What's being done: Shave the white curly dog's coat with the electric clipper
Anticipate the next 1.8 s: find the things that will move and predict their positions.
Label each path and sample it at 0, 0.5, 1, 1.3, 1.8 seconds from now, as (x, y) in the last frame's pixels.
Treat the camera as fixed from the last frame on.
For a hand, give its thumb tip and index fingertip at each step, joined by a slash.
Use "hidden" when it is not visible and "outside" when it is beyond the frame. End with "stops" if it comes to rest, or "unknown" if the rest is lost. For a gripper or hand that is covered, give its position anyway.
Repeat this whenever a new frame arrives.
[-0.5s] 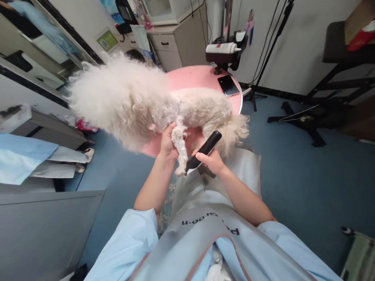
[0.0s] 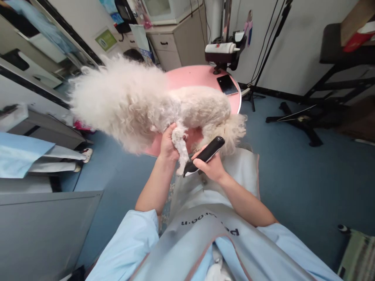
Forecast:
black and white electric clipper: (204, 155) (206, 161) (197, 146) (204, 143) (207, 144)
white curly dog: (161, 109) (163, 108) (165, 109) (169, 109) (165, 107)
left hand: (176, 122)/(178, 127) (171, 122)/(174, 129) (170, 125)/(177, 137) (169, 126)/(174, 136) (168, 126)/(174, 137)
right hand: (195, 157)/(196, 157) (199, 160)/(201, 154) (195, 149)/(193, 143) (202, 141)/(201, 138) (203, 143)/(203, 142)

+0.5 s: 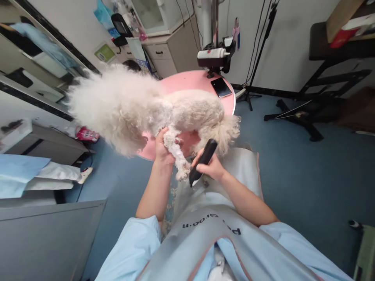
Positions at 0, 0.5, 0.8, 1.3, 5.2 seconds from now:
black and white electric clipper: (203, 161) (194, 147) (200, 144) (203, 144) (194, 150)
left hand: (167, 126)/(169, 132) (166, 129)/(173, 139) (165, 130)/(170, 139) (164, 130)/(170, 140) unknown
right hand: (196, 161)/(198, 155) (191, 150)/(189, 145) (198, 142)/(197, 139) (199, 144)/(199, 143) (187, 162)/(194, 152)

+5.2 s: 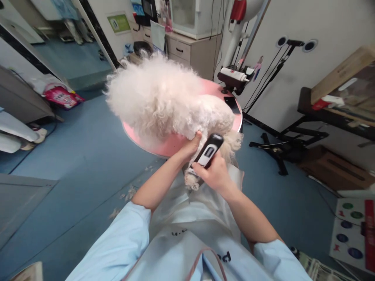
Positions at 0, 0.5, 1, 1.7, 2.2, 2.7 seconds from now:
black and white electric clipper: (207, 154) (192, 166) (193, 183) (212, 145) (210, 137) (219, 114)
white curly dog: hidden hidden (178, 111) (181, 117) (173, 115) (171, 117)
right hand: (196, 163)/(205, 156) (188, 174)/(193, 163) (190, 193)/(194, 183) (204, 144)/(204, 142) (196, 138)/(199, 135) (209, 119)/(208, 116)

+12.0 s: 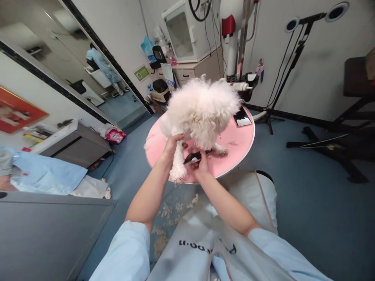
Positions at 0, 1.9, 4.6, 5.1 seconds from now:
black and white electric clipper: (195, 157) (203, 141) (193, 164) (203, 158)
white curly dog: (195, 117) (195, 117) (184, 122) (186, 121)
left hand: (183, 137)/(184, 137) (202, 144)/(201, 142) (198, 124)/(199, 134) (203, 123)/(202, 137)
right hand: (198, 149)/(194, 155) (194, 163)/(197, 151) (189, 170)/(196, 160) (193, 166)/(202, 155)

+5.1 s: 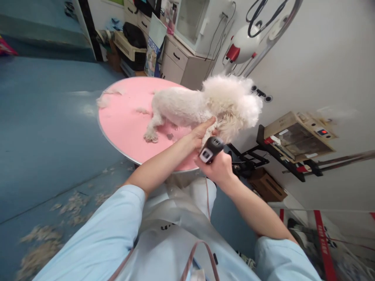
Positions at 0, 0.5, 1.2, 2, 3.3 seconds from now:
black and white electric clipper: (211, 150) (238, 187) (179, 195) (181, 172) (258, 190)
white curly dog: (202, 108) (202, 107) (207, 108) (216, 110) (213, 113)
left hand: (214, 119)/(213, 131) (215, 116)/(216, 129) (212, 116)/(215, 128) (215, 120)/(216, 134) (204, 120)/(212, 130)
right hand: (199, 154)/(207, 147) (210, 177)/(223, 169) (187, 173)/(181, 175) (189, 160)/(185, 163) (243, 183)/(247, 175)

